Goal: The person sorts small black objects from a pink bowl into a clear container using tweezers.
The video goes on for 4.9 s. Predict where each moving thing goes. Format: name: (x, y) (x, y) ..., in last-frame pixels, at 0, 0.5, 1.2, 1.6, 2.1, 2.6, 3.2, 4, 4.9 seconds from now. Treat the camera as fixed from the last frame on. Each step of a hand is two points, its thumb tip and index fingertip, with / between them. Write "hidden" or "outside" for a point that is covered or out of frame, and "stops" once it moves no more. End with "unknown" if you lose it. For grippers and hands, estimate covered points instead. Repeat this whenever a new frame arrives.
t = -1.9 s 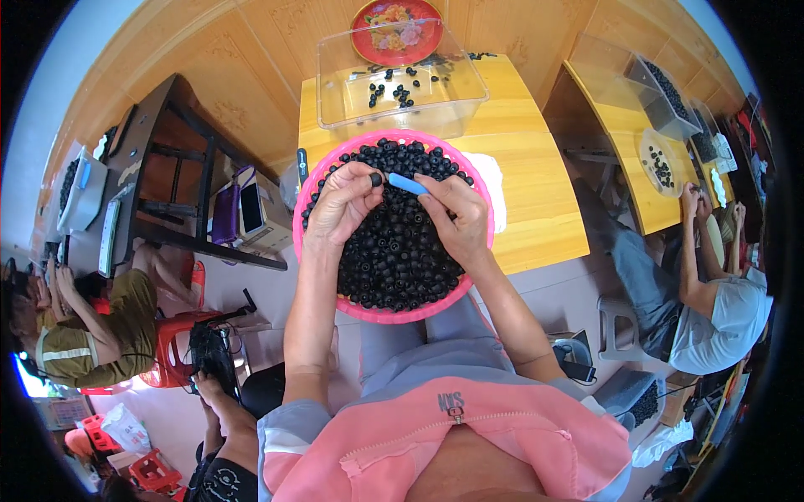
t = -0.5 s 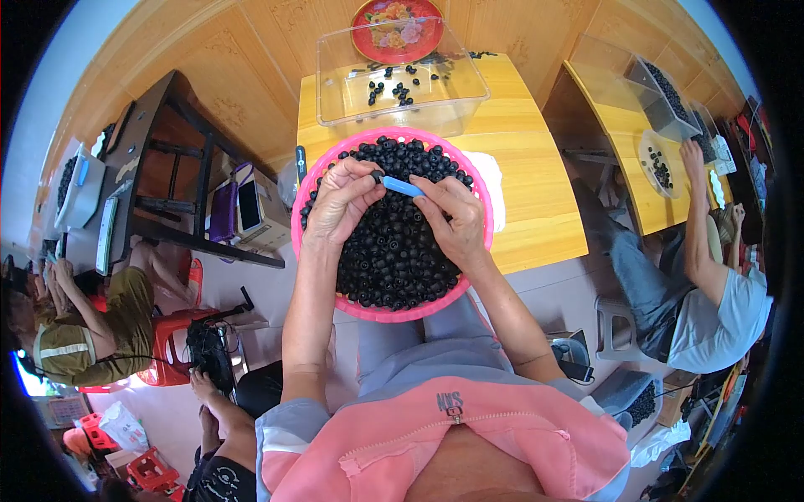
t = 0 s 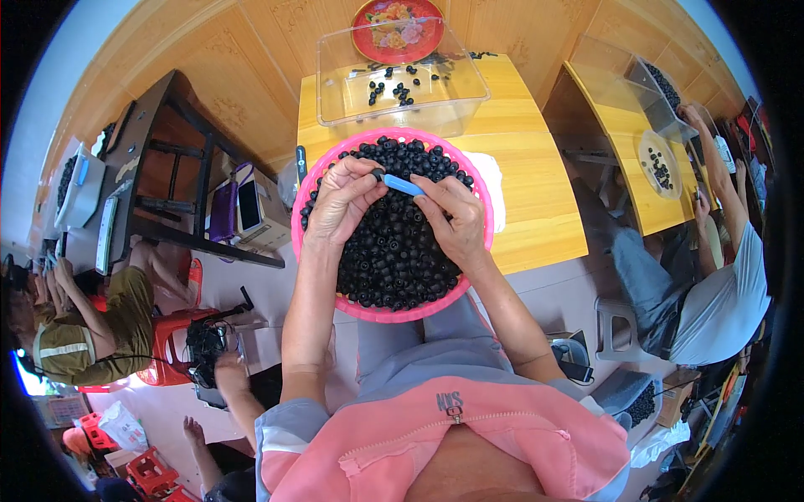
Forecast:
blue-handled hand tool: (402, 186) (419, 170) (419, 170) (418, 171) (404, 179) (331, 112) (384, 154) (374, 162) (379, 166)
small black plastic cap: (378, 173) (373, 178) (365, 164) (367, 167) (379, 168) (353, 149) (347, 152) (351, 154) hidden
left hand: (369, 178)/(364, 167) (365, 182)/(363, 173) (355, 160)/(363, 152) (359, 166)/(360, 155) (379, 176)/(371, 161) (354, 158)/(345, 149) (351, 159)/(339, 149) (356, 164)/(344, 155) unknown
right hand: (418, 200)/(417, 179) (433, 183)/(432, 165) (432, 184)/(431, 169) (432, 186)/(431, 171) (423, 191)/(420, 175) (362, 127)/(355, 118) (403, 166)/(400, 156) (396, 173)/(393, 159) (402, 175)/(396, 158)

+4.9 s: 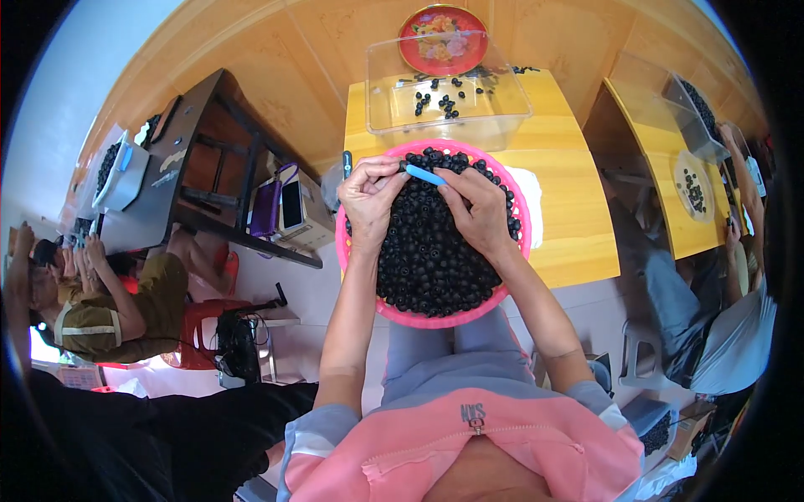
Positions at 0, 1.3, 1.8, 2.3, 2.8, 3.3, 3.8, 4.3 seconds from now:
blue-handled hand tool: (425, 176) (471, 145) (480, 141) (470, 146) (434, 176) (430, 182) (428, 183) (424, 186)
right hand: (446, 186)/(441, 169) (479, 164)/(479, 153) (491, 160)/(488, 147) (482, 164)/(480, 152) (453, 188)/(451, 176) (447, 195)/(447, 180) stops

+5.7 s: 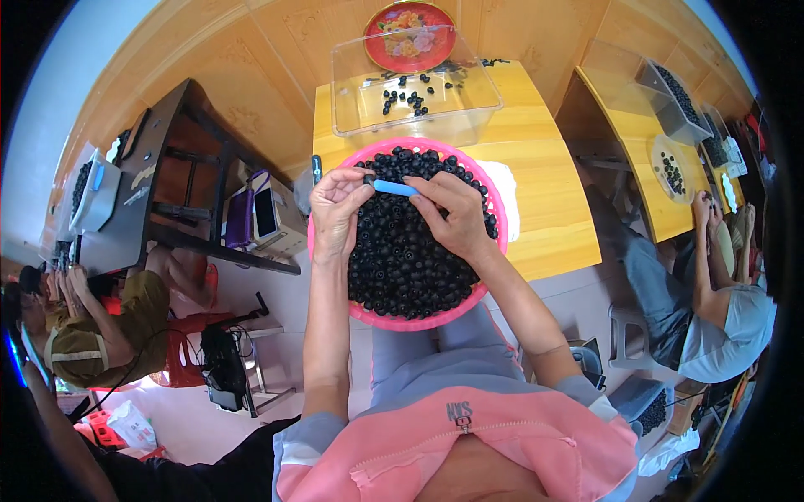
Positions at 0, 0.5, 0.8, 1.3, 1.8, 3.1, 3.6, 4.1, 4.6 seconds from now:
blue-handled hand tool: (394, 188) (393, 187) (409, 171) (395, 187) (407, 171) (396, 187) stops
left hand: (369, 190)/(358, 174) (367, 191)/(356, 178) (365, 193)/(355, 180) (368, 192)/(357, 177) (362, 193)/(355, 178) (361, 184)/(360, 172) (354, 190)/(357, 178) stops

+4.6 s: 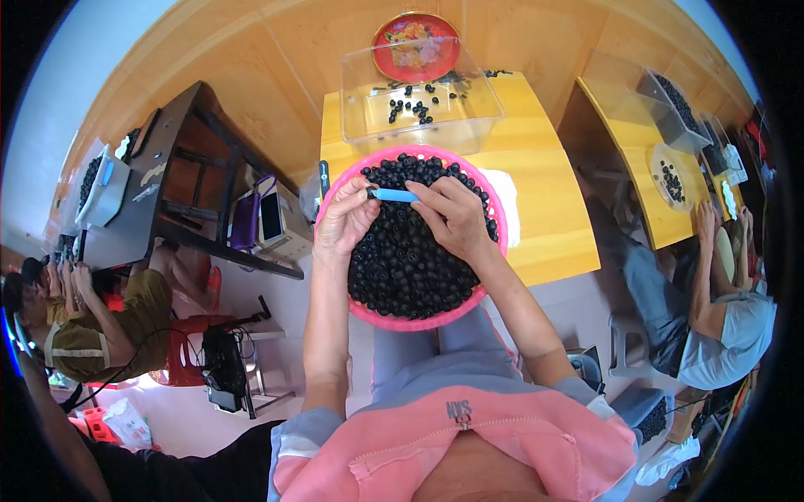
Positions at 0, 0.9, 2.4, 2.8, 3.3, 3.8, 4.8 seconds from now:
blue-handled hand tool: (396, 196) (398, 197) (424, 163) (426, 159) (432, 158) (423, 168) (407, 186)
small black plastic cap: (372, 192) (373, 193) (363, 181) (338, 145) (390, 167) (389, 180) (383, 178)
left hand: (360, 191)/(363, 182) (361, 192)/(361, 183) (351, 179)/(363, 168) (324, 147)/(331, 139) (380, 173)/(380, 162) (387, 188)/(384, 173) (385, 185)/(381, 168)
right hand: (417, 205)/(414, 185) (417, 205)/(414, 187) (441, 176)/(440, 163) (443, 172)/(442, 161) (447, 172)/(444, 162) (439, 178)/(436, 168) (425, 197)/(424, 183)

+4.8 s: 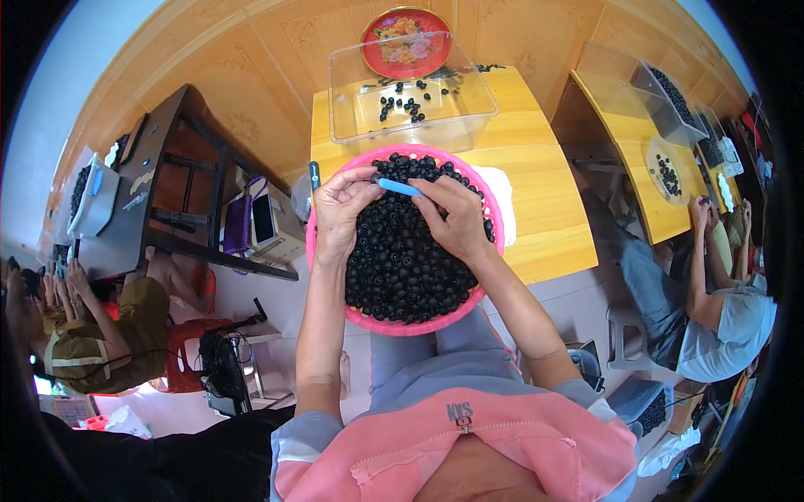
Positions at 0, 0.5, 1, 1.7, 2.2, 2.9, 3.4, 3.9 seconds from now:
blue-handled hand tool: (400, 187) (399, 189) (399, 190) (424, 164) (448, 146) (442, 146) (432, 156) (399, 193)
small black plastic cap: (374, 179) (373, 180) (374, 181) (368, 179) (360, 100) hidden hidden hidden
left hand: (377, 187)/(373, 169) (377, 190)/(371, 171) (378, 191)/(371, 172) (366, 185)/(364, 169) (355, 89)/(355, 86) (405, 189)/(403, 172) (376, 180)/(378, 164) (364, 181)/(367, 168)
right hand: (418, 198)/(417, 184) (420, 197)/(417, 181) (419, 199)/(417, 184) (438, 178)/(438, 165) (458, 163)/(456, 152) (455, 164)/(451, 154) (448, 170)/(444, 159) (417, 201)/(416, 185)

